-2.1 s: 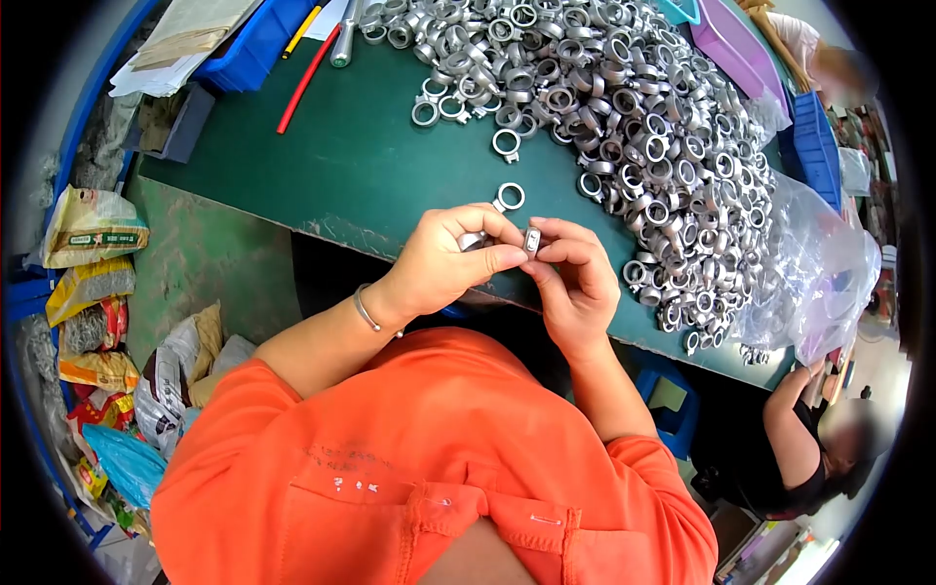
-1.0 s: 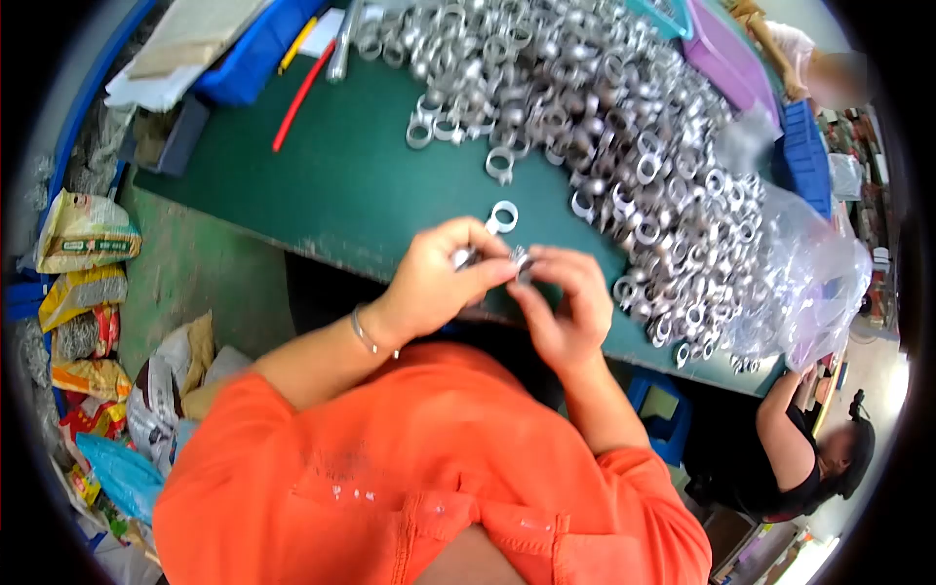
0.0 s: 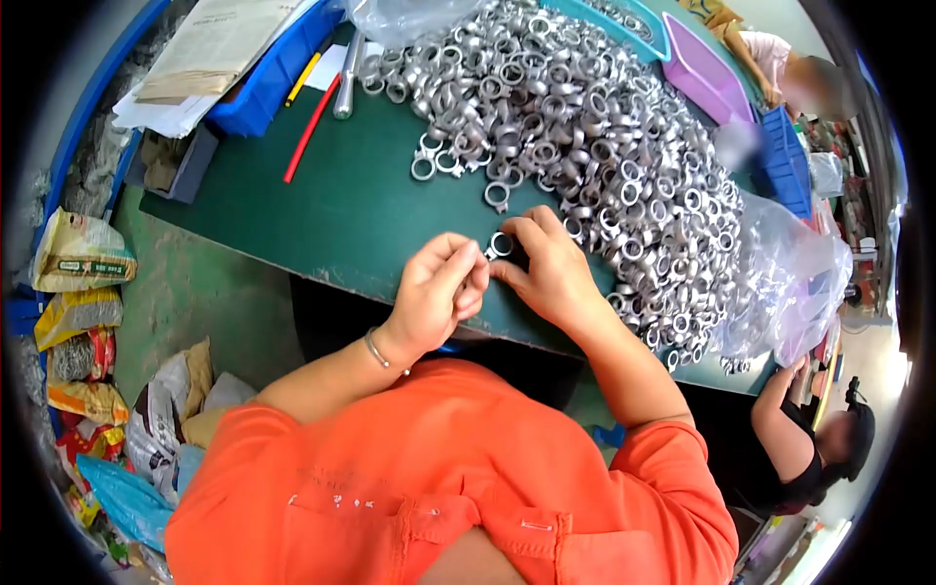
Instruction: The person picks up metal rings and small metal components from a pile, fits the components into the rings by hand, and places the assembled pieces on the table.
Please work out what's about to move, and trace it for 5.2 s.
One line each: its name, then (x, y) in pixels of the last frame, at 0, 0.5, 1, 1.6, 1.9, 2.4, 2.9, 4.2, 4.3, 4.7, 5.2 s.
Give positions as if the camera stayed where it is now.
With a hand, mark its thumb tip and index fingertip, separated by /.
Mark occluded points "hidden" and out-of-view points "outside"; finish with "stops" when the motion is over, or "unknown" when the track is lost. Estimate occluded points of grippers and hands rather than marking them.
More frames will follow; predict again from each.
silver metal ring: (500, 244) (513, 264) (506, 259) (506, 262) (508, 268) (517, 269) (518, 267) hidden hidden hidden hidden
silver metal ring: (497, 195) (497, 195) (497, 195) (497, 195) (497, 195) (497, 195) (497, 195) (501, 260) (502, 289) (505, 304) (521, 310)
handful of silver metal rings: (463, 273) (459, 269) (455, 269) (458, 273) (463, 284) (468, 283) (460, 278) (450, 260) (446, 257) (450, 258) (471, 317)
left hand: (465, 246)/(475, 259) (498, 267)/(491, 255) (487, 262)/(497, 263) (493, 269)/(501, 272) (499, 283)/(499, 280) (500, 280)/(504, 273) (490, 269)/(501, 265) (479, 251)/(481, 248) (474, 246)/(474, 243) (478, 246)/(477, 244) (511, 324)/(511, 318)
right hand: (499, 267)/(514, 232) (515, 275)/(527, 258) (503, 279)/(516, 269) (505, 281)/(514, 271) (540, 257)/(530, 253) (524, 265)/(520, 253) (532, 256)/(526, 249) (531, 241)/(515, 204) (530, 233)/(516, 206) (502, 318)/(510, 294) (525, 319)/(553, 272)

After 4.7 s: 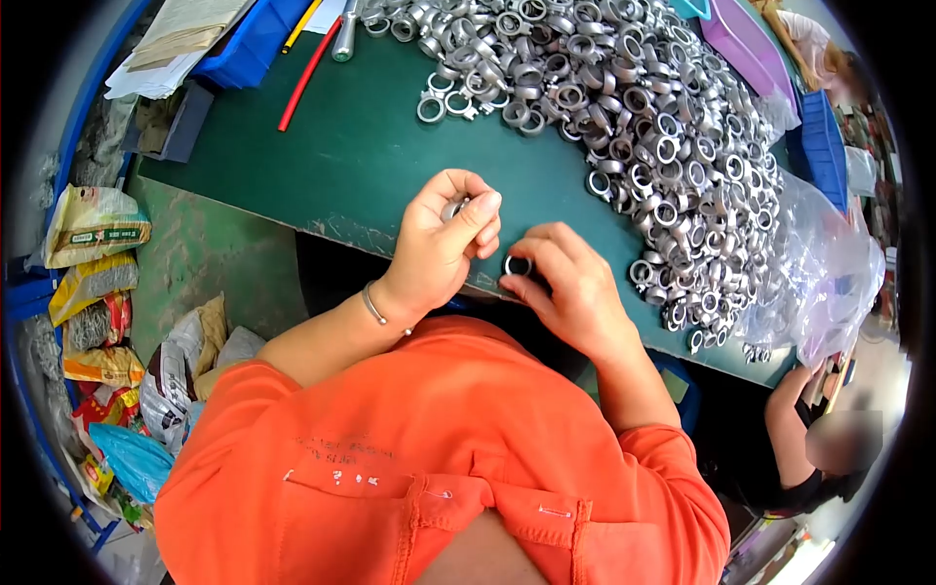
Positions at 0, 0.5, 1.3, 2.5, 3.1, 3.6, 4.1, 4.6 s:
silver metal ring: (518, 265) (535, 274) hidden hidden hidden hidden hidden hidden
handful of silver metal rings: (455, 209) (477, 278) (447, 344) hidden hidden hidden hidden hidden
silver metal ring: hidden hidden hidden (536, 254) (463, 231) (447, 226) hidden hidden
silver metal ring: hidden hidden hidden (524, 128) (524, 128) (496, 213) (508, 241) (462, 252)
left hand: (487, 197)/(487, 194) (522, 289)/(523, 282) (482, 318)/(488, 329) (515, 264)/(513, 243) (463, 194)/(496, 201) (490, 224)/(490, 221) (494, 248)/(495, 243) (475, 215)/(478, 227)
right hand: (515, 280)/(525, 254) (539, 285)/(574, 232) (549, 202)/(543, 183) (529, 272)/(553, 240) (538, 210)/(518, 185) (513, 236)/(514, 226) (529, 224)/(516, 207) (416, 111)/(418, 70)

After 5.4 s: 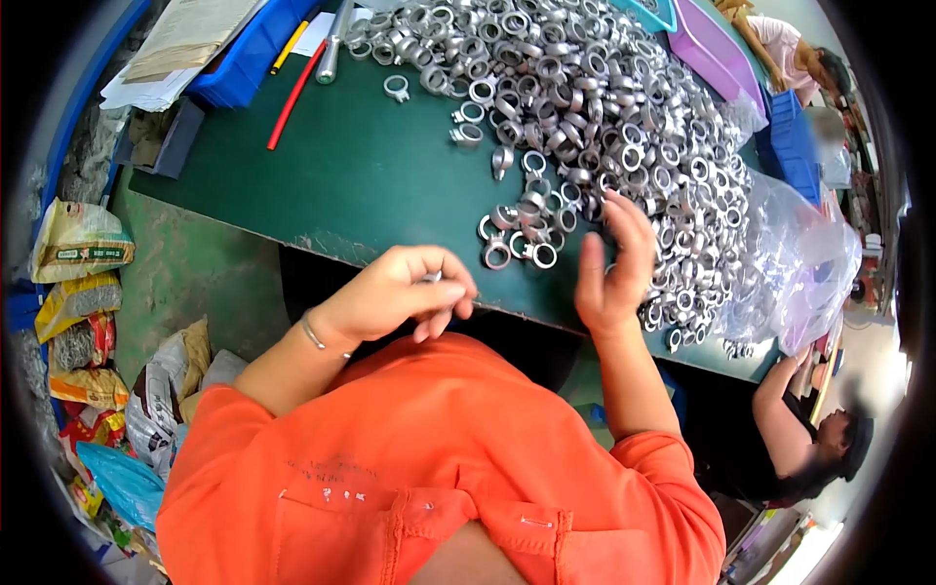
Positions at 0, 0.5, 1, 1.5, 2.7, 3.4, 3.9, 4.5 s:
silver metal ring: hidden (546, 281) (513, 332) (515, 328) (477, 308) (476, 322) hidden hidden
silver metal ring: (544, 254) (544, 254) (544, 254) (544, 254) (575, 257) (531, 321) (500, 314) hidden
silver metal ring: hidden hidden hidden hidden (545, 269) (545, 269) (545, 269) (521, 305)
left hand: (456, 286)/(463, 292) (469, 303)/(471, 283) (501, 337)/(505, 320) (506, 343)/(505, 332) (511, 312)/(514, 307) (515, 334)/(520, 325) (511, 312)/(516, 315) (509, 315)/(512, 312)
right hand: (577, 235)/(594, 208) (540, 298)/(553, 288) (513, 347)/(534, 329) (533, 333)/(537, 322) (569, 275)/(573, 266) (550, 307)/(543, 287) (522, 337)/(538, 328) (522, 321)/(530, 317)

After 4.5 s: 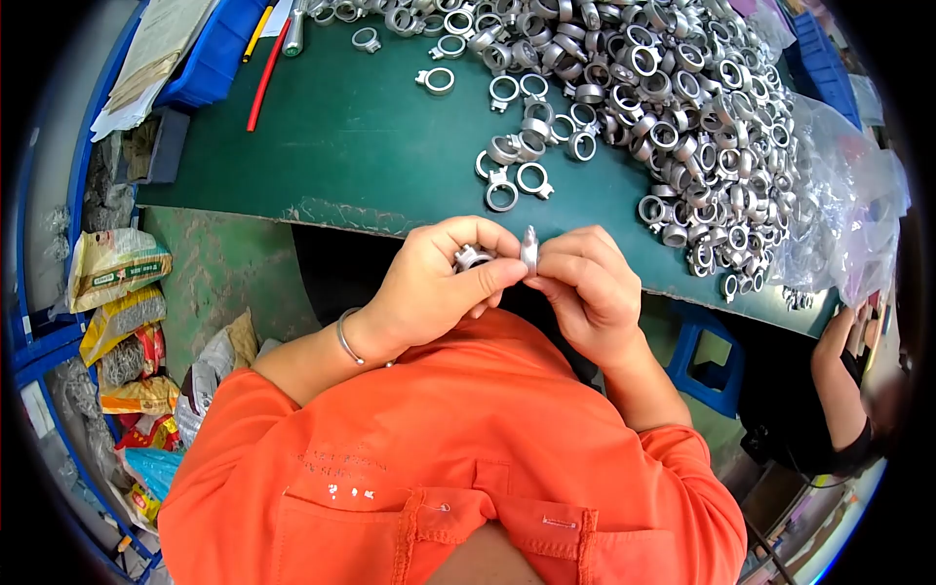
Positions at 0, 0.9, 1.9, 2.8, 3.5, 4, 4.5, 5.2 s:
silver metal ring: (529, 250) (496, 291) hidden hidden hidden hidden hidden hidden
silver metal ring: (532, 178) (532, 178) (533, 250) (444, 228) hidden hidden hidden hidden
silver metal ring: (502, 195) (502, 195) (502, 195) (508, 213) (516, 223) (446, 228) hidden hidden
silver metal ring: hidden hidden (527, 141) (527, 141) (527, 141) (525, 162) (514, 215) (516, 232)
left hand: (516, 264)/(520, 261) (490, 258)/(511, 272) (516, 267)/(514, 240) (474, 218)/(481, 216) (480, 221)/(497, 217) (458, 209)/(467, 213) (499, 240)/(504, 232) (507, 244)/(510, 218)
right hand: (536, 271)/(542, 265) (537, 208)/(544, 192) (549, 254)/(559, 252) (517, 232)/(521, 220) (523, 246)/(529, 239) (532, 183)/(540, 170) (533, 223)/(537, 209) (520, 244)/(542, 220)

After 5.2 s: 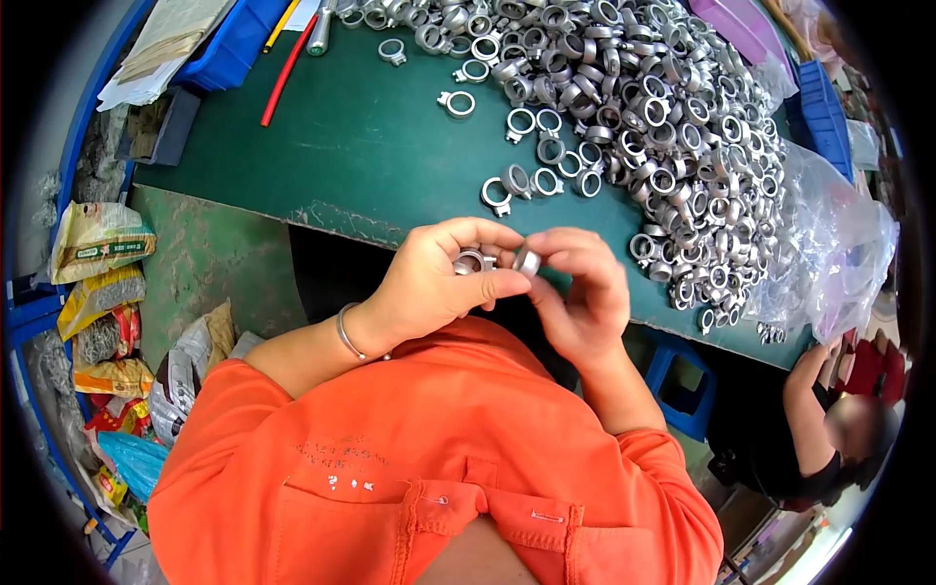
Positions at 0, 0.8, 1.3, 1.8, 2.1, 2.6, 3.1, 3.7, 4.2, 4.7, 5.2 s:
silver metal ring: (525, 262) (482, 235) (499, 248) (500, 252) hidden hidden hidden hidden hidden hidden hidden
silver metal ring: (547, 181) (538, 241) (533, 250) (540, 229) hidden hidden hidden hidden hidden hidden hidden
silver metal ring: hidden hidden hidden hidden (551, 198) (551, 198) (551, 198) (542, 213) (561, 239) (522, 269) (531, 260)
left hand: (515, 271)/(519, 247) (483, 255)/(497, 217) (500, 270)/(501, 226) (503, 270)/(500, 232) (507, 264)/(498, 214) (488, 215)/(493, 187) (424, 300)/(439, 310) (467, 222)/(478, 210) (465, 315)/(480, 293) (510, 288)/(511, 277) (507, 272)/(511, 247)
right hand: (526, 272)/(551, 255) (538, 258)/(539, 248) (535, 270)/(534, 258) (537, 257)/(545, 242) (519, 244)/(525, 220) outside (626, 158)/(628, 147) (544, 232)/(549, 217) (562, 256)/(559, 241) (550, 265)/(547, 255) (542, 270)/(547, 253)

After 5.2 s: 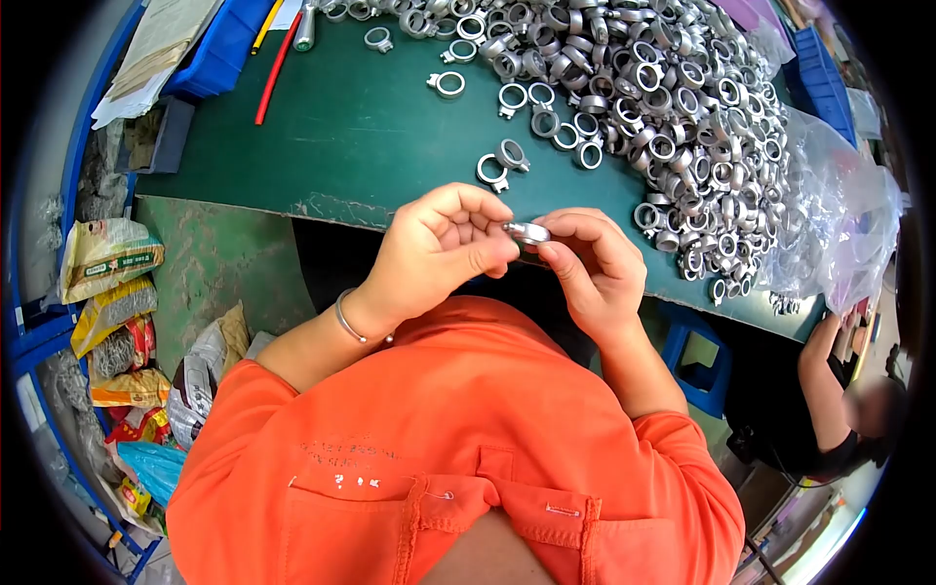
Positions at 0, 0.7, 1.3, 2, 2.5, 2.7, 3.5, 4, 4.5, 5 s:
silver metal ring: (528, 231) (456, 248) (453, 241) (444, 228) (451, 255) hidden hidden hidden hidden hidden
silver metal ring: (512, 154) (509, 152) (505, 205) (509, 215) (480, 237) hidden hidden hidden hidden hidden
silver metal ring: (491, 170) (491, 170) (491, 170) (491, 170) (491, 170) (490, 168) (509, 223) (516, 223) (447, 212) hidden
silver metal ring: (588, 155) (588, 155) (588, 155) (588, 155) (588, 155) (588, 155) (588, 155) (588, 155) (586, 165) (522, 227)
left hand: (506, 247)/(509, 222) (482, 202)/(486, 212) (488, 201)/(497, 213) (496, 232)/(497, 226) (461, 189)/(494, 206) (468, 209)/(476, 217) (493, 245)/(491, 234) (499, 241)/(497, 240) (470, 211)/(480, 212) (512, 251)/(511, 238)
right hand: (543, 243)/(546, 226) (516, 172)/(522, 157) (505, 234)/(530, 194) (518, 229)/(532, 203) (499, 252)/(499, 237) (502, 188)/(501, 172) (522, 231)/(516, 195) (510, 255)/(544, 193) (586, 183)/(595, 171) (534, 234)/(530, 223)

